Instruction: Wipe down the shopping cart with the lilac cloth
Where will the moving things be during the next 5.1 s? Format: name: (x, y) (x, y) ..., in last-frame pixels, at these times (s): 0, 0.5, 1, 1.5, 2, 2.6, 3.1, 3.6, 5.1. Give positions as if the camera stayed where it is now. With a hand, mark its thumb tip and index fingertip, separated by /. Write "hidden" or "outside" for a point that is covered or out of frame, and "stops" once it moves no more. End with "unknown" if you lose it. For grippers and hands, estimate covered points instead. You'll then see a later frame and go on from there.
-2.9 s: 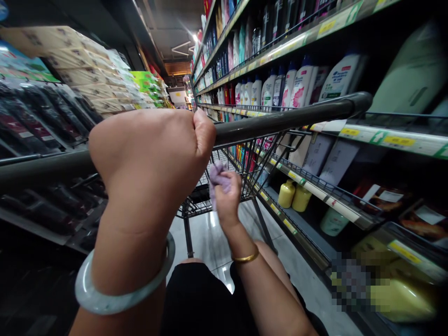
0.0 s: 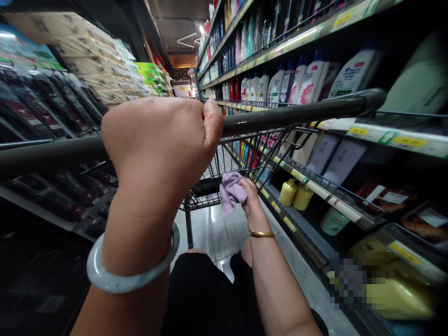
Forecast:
lilac cloth: (232, 190) (248, 183) (245, 174) (245, 166) (288, 115) (276, 109) (194, 119) (124, 113) (135, 122)
black wire shopping cart: (217, 161) (217, 161) (215, 163) (206, 151) (187, 161) (172, 179) (178, 184) (178, 192) (180, 191)
left hand: (209, 98)/(197, 134) (209, 100)/(196, 136) (209, 101)/(202, 134) (209, 106)/(197, 139) (206, 105)/(200, 138) (185, 114)/(185, 136) (70, 127)/(96, 149) (65, 125)/(100, 143) (74, 126)/(106, 145)
right hand: (238, 181)/(239, 182) (255, 172)/(260, 173) (252, 169)/(258, 162) (246, 165)/(249, 157) (294, 132)/(301, 99) (273, 99)/(273, 93) (170, 109)/(178, 109) (109, 88)/(121, 98) (100, 113)/(104, 114)

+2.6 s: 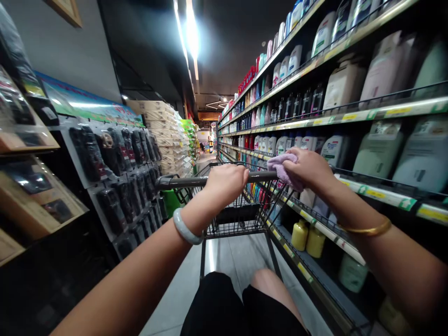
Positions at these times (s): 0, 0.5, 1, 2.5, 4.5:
lilac cloth: (284, 168) (245, 170) (215, 165) (223, 170) (234, 180)
black wire shopping cart: (227, 199) (229, 203) (231, 206) (231, 206) (242, 213)
left hand: (246, 169)/(238, 177) (197, 170)/(190, 179) (200, 170)/(195, 176) (202, 170)/(197, 178) (231, 185)/(230, 154)
right hand: (282, 164)/(282, 160) (235, 165)/(238, 165) (216, 157)/(214, 159) (214, 167)/(211, 166) (232, 147)/(227, 156)

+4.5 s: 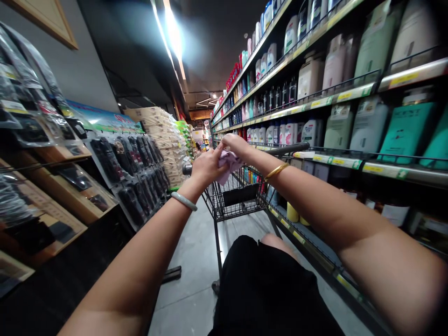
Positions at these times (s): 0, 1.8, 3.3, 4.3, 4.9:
lilac cloth: (228, 162) (215, 164) hidden (233, 164) (237, 168)
black wire shopping cart: (237, 185) (244, 185) hidden (243, 183) (225, 183)
left hand: (227, 166)/(223, 144) (214, 163)/(210, 161) unknown
right hand: (224, 138)/(221, 146) (235, 150)/(240, 157) unknown

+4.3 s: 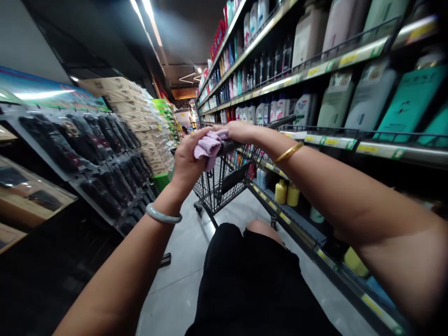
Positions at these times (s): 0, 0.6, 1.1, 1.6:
lilac cloth: (210, 147) (218, 153) (222, 156) (222, 164)
black wire shopping cart: (225, 170) (203, 171) (197, 174) (197, 177)
left hand: (208, 148)/(209, 134) (218, 153)/(218, 143) (228, 163)/(222, 155) (225, 167)/(219, 163)
right hand: (214, 129)/(223, 140) (212, 134)/(234, 149) (213, 141)/(231, 151) (216, 135)/(230, 146)

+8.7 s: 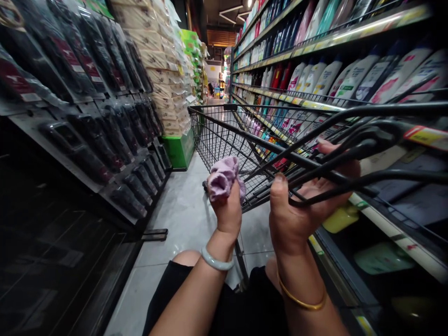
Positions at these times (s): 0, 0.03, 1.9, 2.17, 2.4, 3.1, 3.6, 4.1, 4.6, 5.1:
lilac cloth: (225, 179) (228, 178) (238, 154) (237, 162) (244, 166) (280, 170) (313, 185) (321, 169) (340, 164) (311, 164)
black wire shopping cart: (249, 154) (249, 154) (262, 170) (266, 168) (267, 170) (261, 166) (251, 171) (249, 172) (248, 173) (232, 169)
left hand: (233, 180)/(225, 172) (235, 180)/(226, 171) (244, 159)/(241, 151) (246, 163)/(243, 157) (249, 166)/(251, 156) (282, 171)/(286, 162) (314, 191)/(316, 172) unknown
right hand: (273, 182)/(331, 152) (273, 182)/(331, 152) (339, 223)/(431, 185) unknown

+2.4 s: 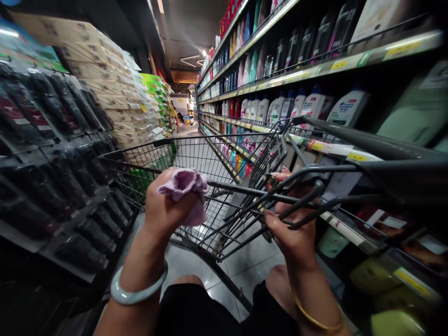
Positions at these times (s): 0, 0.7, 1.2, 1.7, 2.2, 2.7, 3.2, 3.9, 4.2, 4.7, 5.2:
lilac cloth: (186, 192) (213, 190) (234, 197) (226, 187) (252, 178) (241, 180) (232, 185) (208, 199) (228, 198) (216, 202) (208, 190)
black wire shopping cart: (206, 191) (204, 189) (199, 194) (197, 195) (194, 197) (186, 195) (186, 192) (189, 198) (188, 200) (187, 199) (180, 200)
left hand: (191, 191)/(191, 184) (215, 191)/(216, 184) (237, 200)/(232, 188) unknown
right hand: (263, 210)/(281, 182) (290, 183)/(291, 179) (277, 183)/(266, 186) (222, 219)/(236, 192) (244, 190)/(246, 177) (234, 192)/(234, 179) (225, 193)/(228, 179) (209, 203)/(210, 190) (225, 200)/(229, 192) (216, 201)/(219, 193) (207, 190)/(209, 179)

